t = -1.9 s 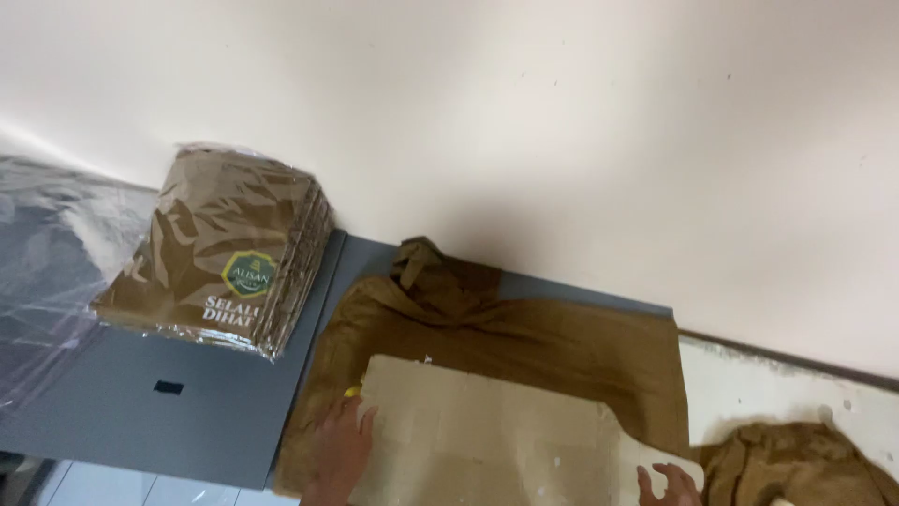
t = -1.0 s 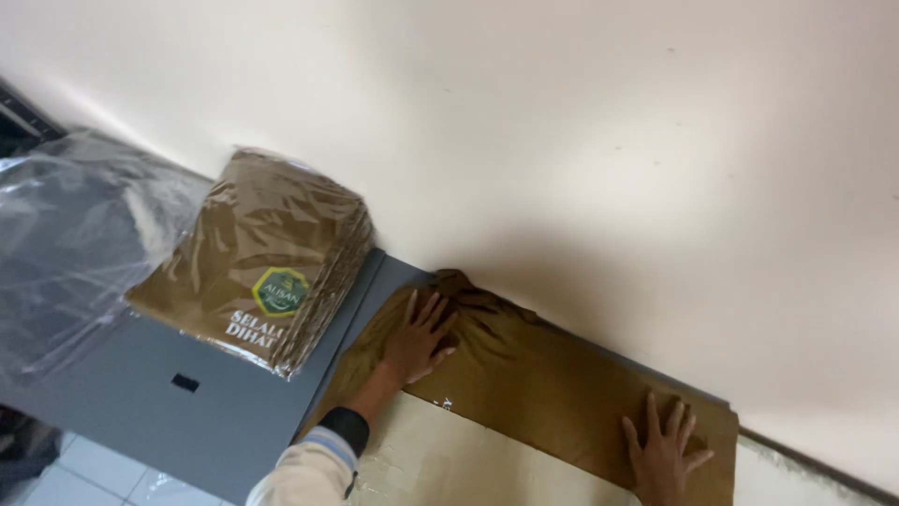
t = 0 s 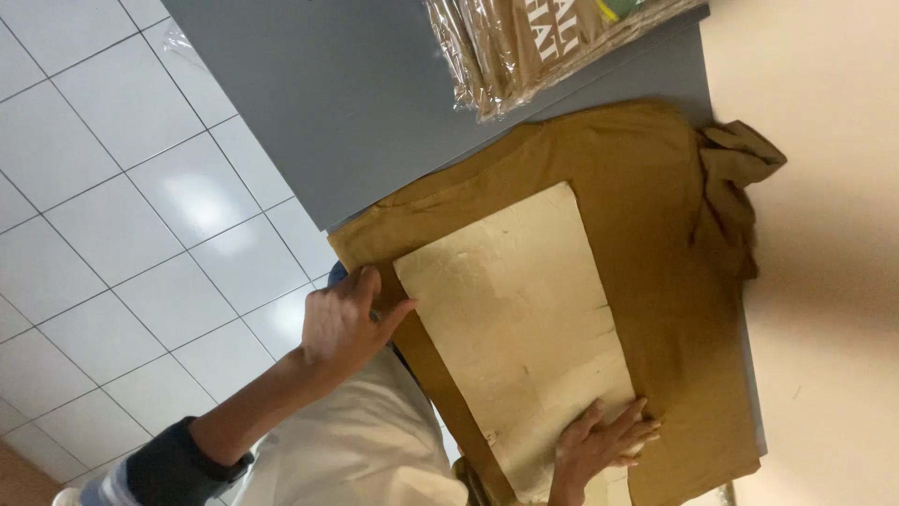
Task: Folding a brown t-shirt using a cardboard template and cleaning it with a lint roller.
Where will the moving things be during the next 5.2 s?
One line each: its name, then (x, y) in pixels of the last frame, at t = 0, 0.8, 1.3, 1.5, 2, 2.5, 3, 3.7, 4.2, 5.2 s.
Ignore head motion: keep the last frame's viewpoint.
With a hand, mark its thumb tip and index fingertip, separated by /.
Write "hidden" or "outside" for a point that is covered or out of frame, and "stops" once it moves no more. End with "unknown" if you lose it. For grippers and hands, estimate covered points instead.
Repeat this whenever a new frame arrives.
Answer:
brown long-sleeved t-shirt: (618, 288) (633, 294) (631, 304) (631, 296) (640, 281) (570, 269) stops
cardboard folding template: (520, 344) (518, 306) (509, 311) (506, 308) (502, 308) (539, 316) (549, 357) (560, 388) (569, 413) (577, 422)
left hand: (410, 305)/(369, 296) (416, 252)/(373, 259) (417, 256)/(371, 263) (413, 257)/(365, 265) (405, 272)/(361, 280) (452, 305)/(460, 251) (495, 325)/(526, 253) (483, 330)/(530, 265) (501, 357)/(552, 300) (510, 366)/(561, 308)
right hand: (600, 400)/(643, 403) (592, 367)/(635, 376) (587, 373)/(627, 381) (588, 372)/(629, 380) (596, 363)/(639, 365) (577, 414)/(629, 416) (565, 450)/(616, 463) (573, 475)/(624, 489) (574, 493)/outside (577, 496)/outside

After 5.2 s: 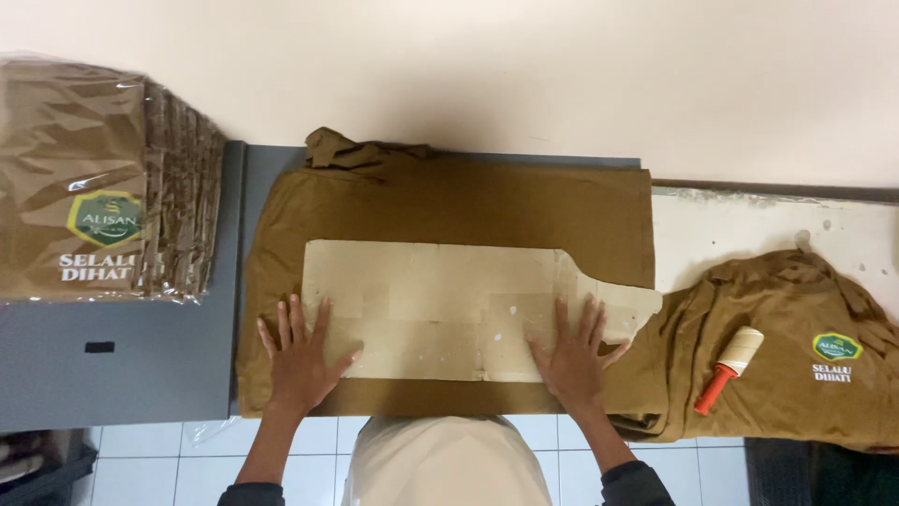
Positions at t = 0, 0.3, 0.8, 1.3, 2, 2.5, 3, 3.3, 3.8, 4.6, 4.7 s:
brown long-sleeved t-shirt: (449, 229) (449, 229) (449, 229) (463, 234) (463, 222) (458, 281) (465, 271) (462, 271) (464, 269) (477, 272) (480, 278)
cardboard folding template: (457, 312) (459, 311) (459, 313) (469, 371) stops
left hand: (358, 354)/(324, 300) (358, 353)/(323, 299) (359, 357)/(324, 301) (319, 206)/(288, 195) (281, 121)/(285, 132) (273, 322)/(262, 335) (357, 314)/(310, 289) (351, 344)/(337, 337) (290, 287)/(250, 292) (263, 223)/(220, 210) (260, 226)/(221, 212)
right hand: (531, 336)/(564, 299) (532, 336)/(564, 298) (532, 339)/(565, 302) (605, 270)/(626, 248) (615, 216)/(623, 209) (618, 309)/(631, 294) (626, 284)/(641, 279) (633, 287)/(646, 294) (643, 285)/(652, 300) (643, 291)/(656, 288) (646, 292)/(664, 293)

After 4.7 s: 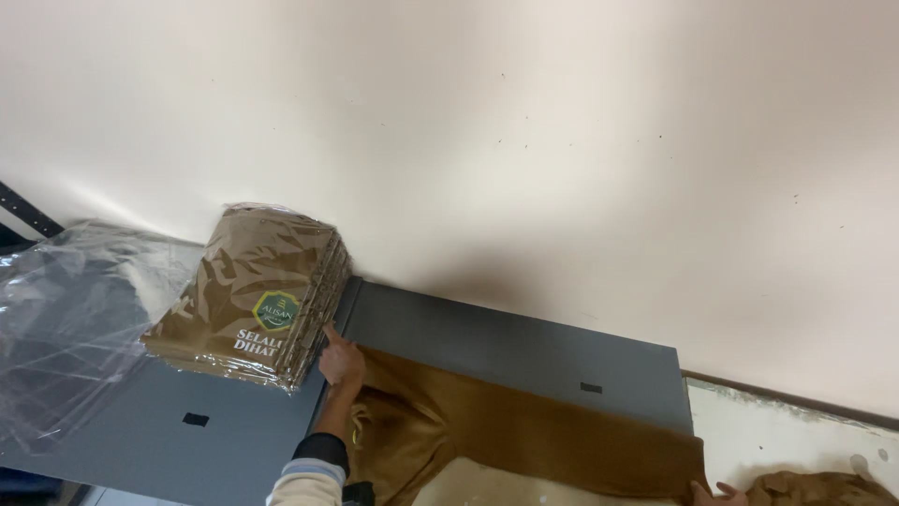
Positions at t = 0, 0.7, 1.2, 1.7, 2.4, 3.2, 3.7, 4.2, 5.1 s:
brown long-sleeved t-shirt: (513, 441) (504, 441) (511, 449) (512, 446) (503, 441) (501, 444) (499, 441) (500, 455) (493, 455)
left hand: (352, 343)/(328, 327) (360, 392)/(321, 369) (503, 429)/(493, 388) (502, 439)/(489, 384) outside/(457, 447) (352, 434)/(345, 440) (397, 381)/(381, 349) (422, 396)/(417, 362) (369, 505)/(329, 483)
right hand: (686, 473)/(705, 478) (689, 473)/(710, 479) (639, 449)/(655, 430) (539, 437)/(550, 404) outside/(538, 463) (594, 491)/(597, 479) (609, 453)/(621, 432) (611, 440)/(633, 418) outside/(565, 465)

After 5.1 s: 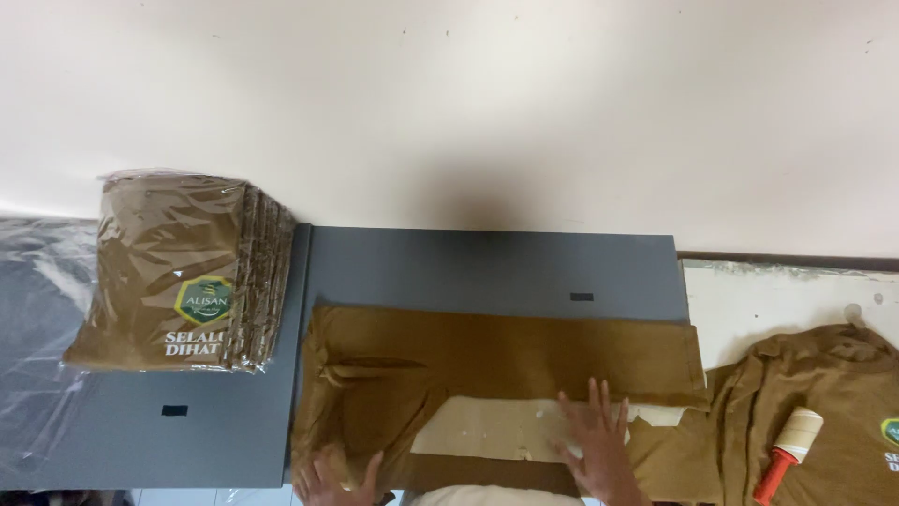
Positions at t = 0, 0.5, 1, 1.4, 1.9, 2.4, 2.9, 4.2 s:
brown long-sleeved t-shirt: (492, 382) (496, 376) (498, 370) (493, 379) (499, 382) (493, 408) (478, 405) (470, 414)
left hand: (375, 453)/(329, 442) (391, 495)/(340, 485) outside/(384, 499) (435, 478)/(435, 461) (410, 500)/(393, 461) (394, 461)/(394, 417) (356, 429)/(364, 409) (370, 422)/(369, 369)
right hand: (557, 433)/(565, 385) (530, 461)/(525, 418) (530, 459)/(530, 416) (483, 495)/(471, 444) (460, 444)/(464, 435) (426, 481)/(425, 457) (501, 404)/(515, 379) (601, 473)/(593, 454)

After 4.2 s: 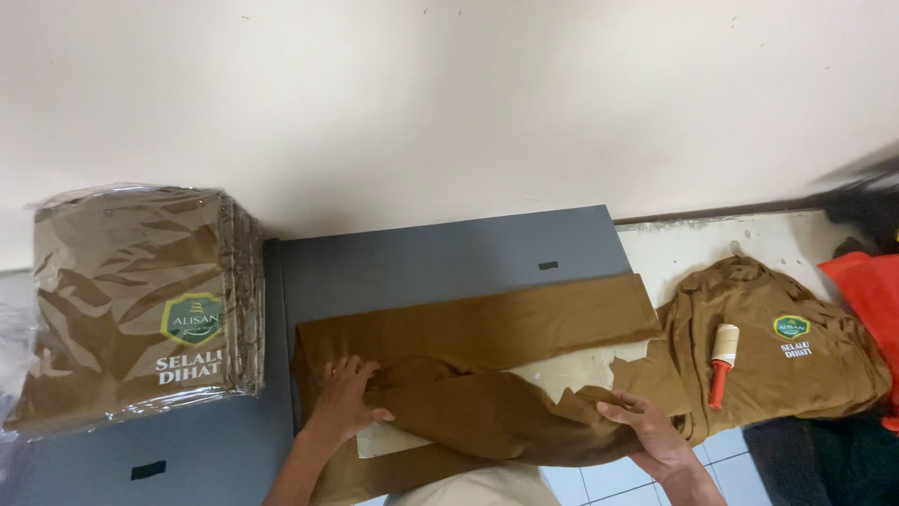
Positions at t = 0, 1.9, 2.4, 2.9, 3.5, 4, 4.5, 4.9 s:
brown long-sleeved t-shirt: (485, 387) (465, 355) (459, 367) (474, 366) (491, 370) (493, 372) (486, 368) (485, 365)
left hand: (389, 419)/(374, 369) (429, 436)/(450, 386) outside/(439, 447) (358, 336)/(391, 350) (377, 395)/(369, 396) (371, 378)/(371, 376) (361, 360)/(362, 360) (365, 365)/(365, 365)

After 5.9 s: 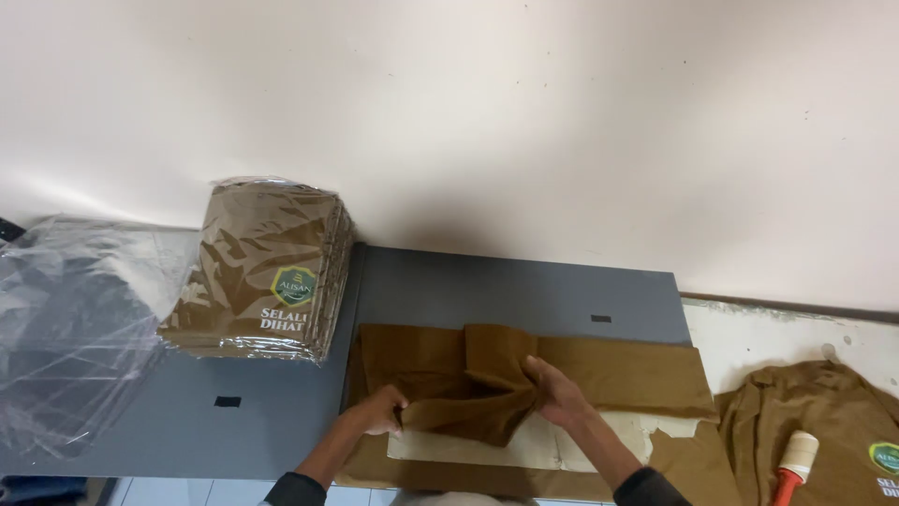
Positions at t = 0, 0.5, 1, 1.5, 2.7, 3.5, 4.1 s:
brown long-sleeved t-shirt: (527, 394) (521, 404) (518, 404) (518, 409) (530, 403) (534, 398) (529, 371)
left hand: (401, 437)/(404, 417) (385, 414)/(394, 405) (395, 393)/(396, 375) (397, 366)/(387, 359) (481, 390)/(451, 350) (362, 344)/(371, 325) (356, 303)/(356, 305)
right hand: (535, 359)/(517, 356) (629, 355)/(609, 337) (696, 405)/(700, 394) (678, 418)/(674, 406) (598, 381)/(610, 354) (680, 364)/(685, 345) (678, 325)/(684, 322)

